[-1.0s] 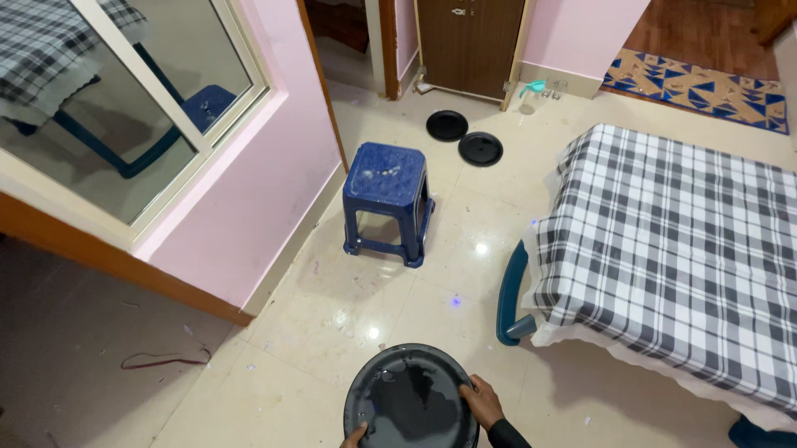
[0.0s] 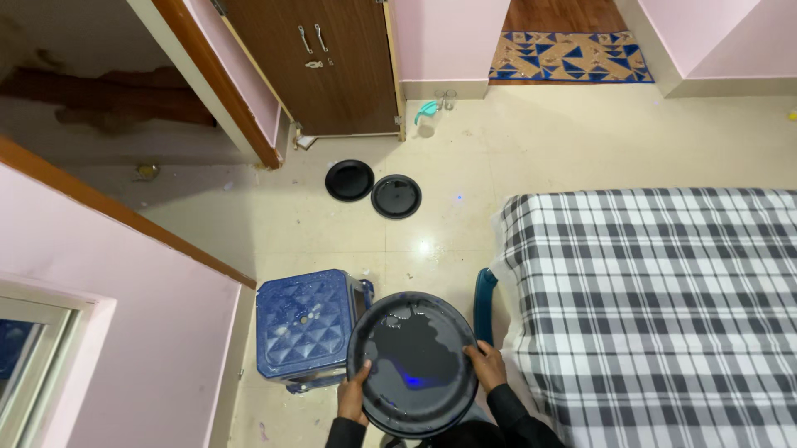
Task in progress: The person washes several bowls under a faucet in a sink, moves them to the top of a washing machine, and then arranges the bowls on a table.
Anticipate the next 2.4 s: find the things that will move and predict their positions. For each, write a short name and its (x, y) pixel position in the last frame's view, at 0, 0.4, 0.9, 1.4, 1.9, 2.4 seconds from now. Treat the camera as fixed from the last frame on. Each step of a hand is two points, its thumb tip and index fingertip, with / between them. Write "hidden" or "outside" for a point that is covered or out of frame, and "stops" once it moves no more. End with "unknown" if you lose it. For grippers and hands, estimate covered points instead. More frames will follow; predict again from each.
stack of wet black plates: (412, 363) (417, 248) (374, 196) (358, 160) (401, 175) (400, 200)
left hand: (368, 364)/(371, 360) (380, 257)/(376, 259) (350, 218)/(349, 221) (346, 178)/(344, 187) (403, 190)/(409, 199) (402, 217)/(399, 223)
right hand: (467, 349)/(466, 351) (458, 225)/(455, 226) (392, 158)/(394, 160) (364, 130)/(365, 134) (397, 153)/(395, 154) (406, 180)/(404, 178)

